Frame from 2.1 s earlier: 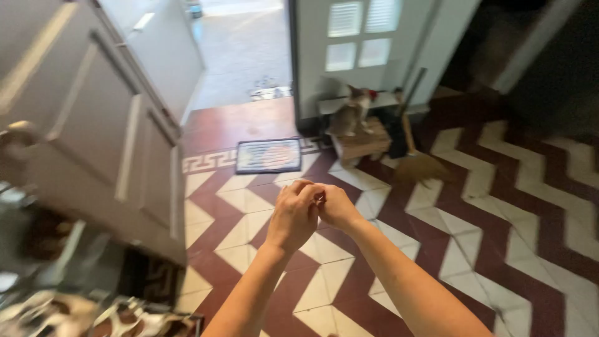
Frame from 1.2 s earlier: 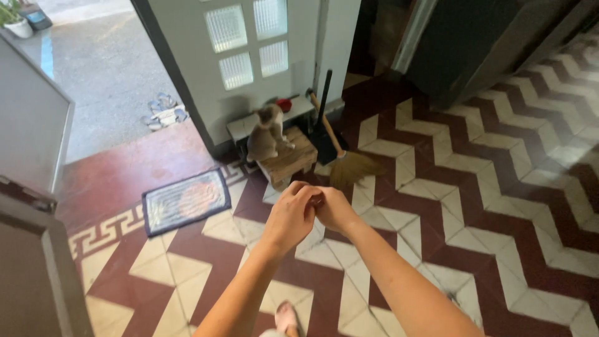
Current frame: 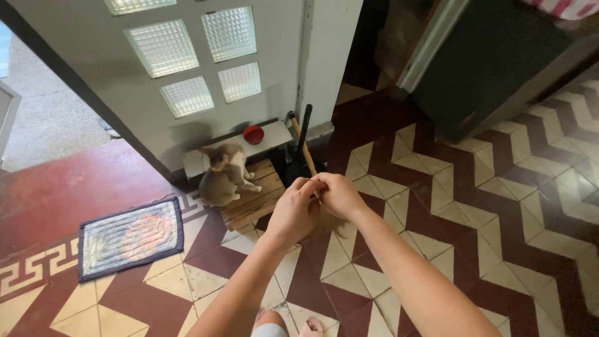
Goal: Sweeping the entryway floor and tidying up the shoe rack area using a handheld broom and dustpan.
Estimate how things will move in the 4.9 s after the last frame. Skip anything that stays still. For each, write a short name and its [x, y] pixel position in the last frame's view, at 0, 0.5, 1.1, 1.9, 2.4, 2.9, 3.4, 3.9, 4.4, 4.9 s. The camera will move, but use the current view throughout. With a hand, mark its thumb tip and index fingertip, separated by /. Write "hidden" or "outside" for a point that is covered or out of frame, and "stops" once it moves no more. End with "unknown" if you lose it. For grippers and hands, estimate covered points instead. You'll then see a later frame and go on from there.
straw broom with wooden handle: [310, 165] [310, 165] [310, 165] [326, 209] [326, 155] [241, 213] outside outside outside outside
left hand: [315, 202]/[322, 189] [311, 127]/[314, 118] [303, 135]/[303, 126] [295, 150]/[294, 146] [294, 118]/[284, 112] [234, 133]/[217, 119] outside outside outside outside
right hand: [323, 194]/[308, 191] [315, 124]/[308, 122] [303, 133]/[304, 128] [302, 159]/[307, 156] [300, 142]/[303, 139] [221, 172]/[220, 169] outside outside outside outside

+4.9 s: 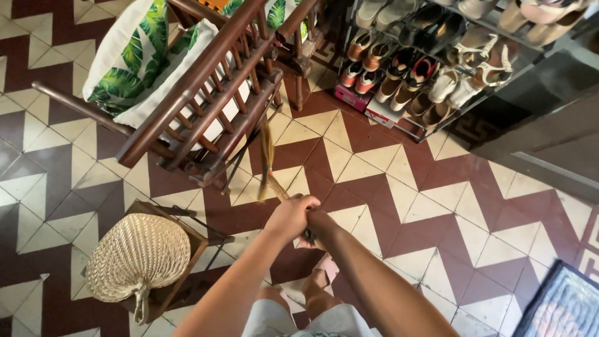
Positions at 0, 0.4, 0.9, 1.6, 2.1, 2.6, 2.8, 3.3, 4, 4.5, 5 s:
straw broom with wooden handle: [277, 188] [343, 176] [357, 103] [337, 99] [388, 84] [316, 37] [294, 9] outside [305, 27] [372, 61] [375, 67]
left hand: [305, 210]/[319, 207] [344, 177]/[353, 179] [349, 118]/[359, 116] [317, 78]/[326, 74] [342, 57]/[351, 52] [306, 18]/[313, 12] outside outside outside [277, 3]/outside [360, 52]/[373, 46]
right hand: [306, 221]/[311, 217] [363, 206]/[366, 205] [356, 158]/[360, 156] [348, 126]/[346, 132] [354, 137]/[358, 138] [316, 96]/[314, 94] [292, 54]/[293, 55] outside/[304, 6] [302, 49]/[306, 57] [372, 95]/[365, 97] [355, 105]/[353, 108]

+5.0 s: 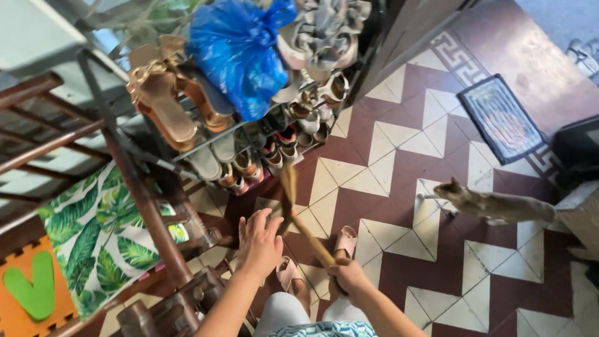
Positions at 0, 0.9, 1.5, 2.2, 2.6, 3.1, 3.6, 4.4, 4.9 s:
straw broom with wooden handle: [298, 223] [429, 137] [481, 134] outside outside [436, 277] [479, 179] outside [506, 288]
left hand: [278, 238]/[280, 220] [382, 190]/[388, 178] [431, 173]/[440, 165] [494, 202]/[504, 202] [493, 230]/[504, 235] [469, 214]/[481, 220] [461, 189]/[477, 194] [543, 258]/[561, 265] [553, 263]/[569, 265]
right hand: [330, 269]/[327, 267] [441, 188]/[442, 183] [483, 179]/[483, 180] [526, 208]/[543, 215] [510, 293]/[521, 315] [423, 273]/[414, 280] [448, 200]/[448, 207] outside [485, 294]/[477, 301]

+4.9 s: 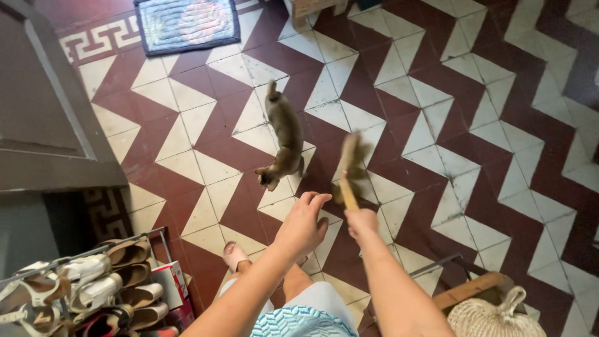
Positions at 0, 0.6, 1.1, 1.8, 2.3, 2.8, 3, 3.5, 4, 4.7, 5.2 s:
straw broom with wooden handle: [346, 185] [326, 144] [308, 129] [280, 57] [310, 68] [204, 87] [164, 76] [176, 58] [150, 115] [58, 61] outside
left hand: [323, 224]/[328, 200] [304, 202]/[307, 180] [229, 169]/[233, 150] [225, 108]/[230, 93] [237, 66]/[239, 57] [215, 84]/[212, 74] [197, 97]/[194, 85] [168, 91]/[168, 80] [119, 127]/[116, 111] [55, 79]/[48, 66] [28, 32]/[23, 19]
right hand: [349, 214]/[355, 218] [367, 201]/[379, 199] [306, 167]/[319, 168] [331, 98]/[340, 96] [317, 83]/[326, 92] [213, 102]/[228, 109] [195, 90]/[200, 98] [237, 80]/[238, 86] [170, 130]/[180, 135] [89, 72]/[100, 81] [78, 66]/[87, 69]

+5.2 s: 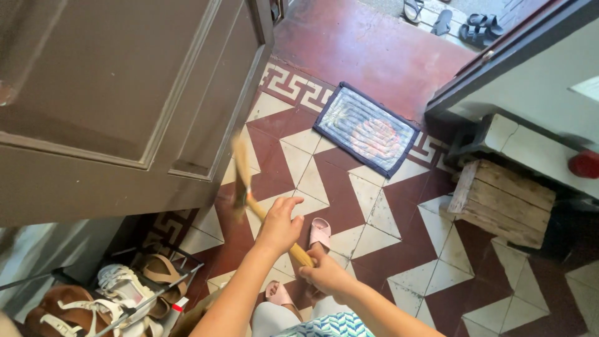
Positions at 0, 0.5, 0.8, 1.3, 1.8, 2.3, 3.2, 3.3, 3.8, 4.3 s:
straw broom with wooden handle: [255, 206] [276, 181] [295, 122] [288, 81] [298, 69] [293, 67] [250, 113] [259, 96] [316, 3] outside
left hand: [297, 220]/[301, 202] [302, 195]/[303, 179] [303, 181]/[304, 165] [302, 129]/[304, 116] [304, 121]/[307, 110] [304, 114]/[308, 104] [290, 79]/[293, 70] [292, 71]/[296, 63] [308, 13]/[309, 5] outside
right hand: [304, 272]/[305, 258] [304, 188]/[310, 190] [318, 142]/[322, 140] [322, 129]/[329, 127] [323, 113]/[331, 112] [317, 114]/[324, 113] [296, 131]/[299, 135] [305, 119]/[307, 120] [339, 17]/[342, 21] [341, 5]/[345, 3]

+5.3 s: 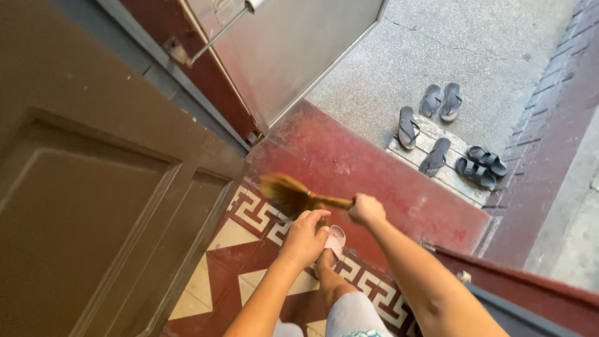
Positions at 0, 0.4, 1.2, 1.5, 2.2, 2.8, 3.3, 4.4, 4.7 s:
straw broom with wooden handle: [314, 198] [349, 113] [363, 133] [402, 125] [466, 266] outside [413, 267] [393, 186] [506, 157]
left hand: [325, 233]/[330, 217] [334, 203]/[337, 189] [364, 193]/[368, 178] [396, 208]/[401, 194] [463, 315]/[469, 307] outside [454, 336]/[467, 330] [429, 244]/[436, 236] [470, 228]/[479, 221]
right hand: [353, 209]/[353, 206] [358, 157]/[366, 146] [373, 177]/[381, 168] [405, 222]/[413, 213] outside/[482, 336] outside [406, 297]/[396, 301] [401, 239]/[402, 237] [483, 232]/[489, 232]

